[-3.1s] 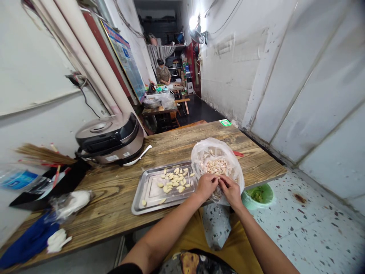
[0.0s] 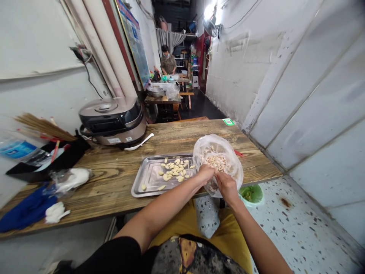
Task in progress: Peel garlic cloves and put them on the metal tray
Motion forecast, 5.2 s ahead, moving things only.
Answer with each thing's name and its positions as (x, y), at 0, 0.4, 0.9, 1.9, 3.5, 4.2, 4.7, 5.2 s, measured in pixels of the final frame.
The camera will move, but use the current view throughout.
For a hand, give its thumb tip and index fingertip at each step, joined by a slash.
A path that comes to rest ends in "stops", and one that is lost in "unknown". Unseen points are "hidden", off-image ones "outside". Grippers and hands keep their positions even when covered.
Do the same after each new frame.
right hand: (216, 175)/(214, 174) (221, 171)/(220, 173) (221, 175)/(218, 169) (223, 171)/(223, 170) (223, 167)/(223, 169) unknown

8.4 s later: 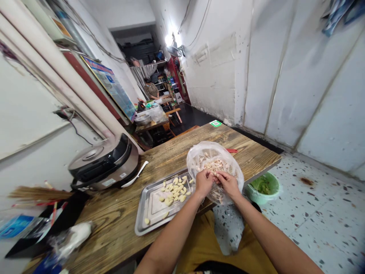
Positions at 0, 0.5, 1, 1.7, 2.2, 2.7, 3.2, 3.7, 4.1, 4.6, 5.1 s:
garlic clove: (215, 174) (219, 171) (215, 173) (216, 174) (220, 171) (219, 173) (221, 172) (219, 174) (221, 173) stops
left hand: (212, 174)/(214, 176) (213, 173)/(217, 169) (214, 174)/(218, 173) (215, 174)/(218, 174) (213, 176)/(218, 174) (218, 173)/(219, 174) (220, 173)/(220, 175) (219, 174)/(220, 176) (219, 174)/(222, 181) (222, 175)/(222, 182) (223, 175)/(221, 183)
right hand: (217, 175)/(215, 172) (221, 172)/(220, 169) (217, 175)/(216, 172) (217, 176)/(216, 173) (222, 171)/(221, 169) (220, 172)/(220, 175) (221, 171)/(222, 180) (220, 174)/(222, 180) (222, 173)/(223, 180) (222, 174)/(224, 182) (224, 170)/(225, 179)

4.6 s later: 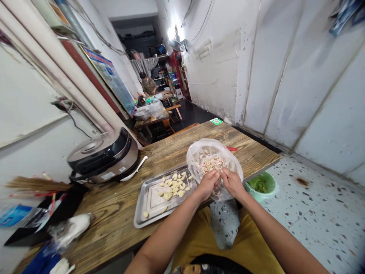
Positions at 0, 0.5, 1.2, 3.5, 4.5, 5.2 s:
left hand: (221, 172)/(221, 179) (222, 172)/(220, 179) (220, 169)/(221, 175) (219, 173)/(221, 178) (194, 176)/(195, 173) (205, 180)/(208, 181)

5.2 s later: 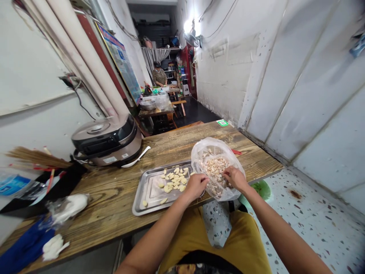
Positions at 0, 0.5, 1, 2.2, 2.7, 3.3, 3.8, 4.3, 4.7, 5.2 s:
left hand: (208, 179)/(211, 180) (219, 177)/(222, 179) (221, 174)/(222, 175) (219, 174)/(221, 177) (217, 177)/(219, 179) (218, 176)/(219, 179) (220, 176)/(221, 179) (221, 175)/(219, 178) (221, 174)/(219, 176) (223, 171)/(226, 172)
right hand: (224, 175)/(224, 176) (224, 176)/(222, 176) (223, 175)/(220, 173) (221, 176)/(219, 173) (221, 178)/(218, 175) (220, 177)/(219, 174) (222, 178)/(219, 175) (221, 179)/(217, 176) (222, 177)/(219, 174) (226, 172)/(225, 168)

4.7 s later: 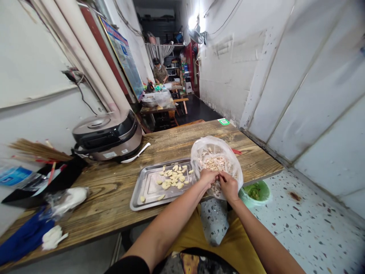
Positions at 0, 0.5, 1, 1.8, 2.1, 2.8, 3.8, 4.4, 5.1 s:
left hand: (220, 173)/(217, 175) (221, 171)/(225, 172) (222, 171)/(225, 170) (224, 174)/(225, 174) (225, 176)/(226, 174) (221, 174)/(223, 172) (223, 177)/(225, 176) (221, 172)/(221, 170) (218, 172)/(220, 169)
right hand: (220, 176)/(218, 173) (224, 171)/(224, 167) (225, 171)/(223, 169) (225, 172)/(224, 173) (225, 173)/(225, 175) (223, 173)/(222, 175) (225, 175)/(223, 177) (224, 171)/(223, 174) (221, 173)/(218, 171)

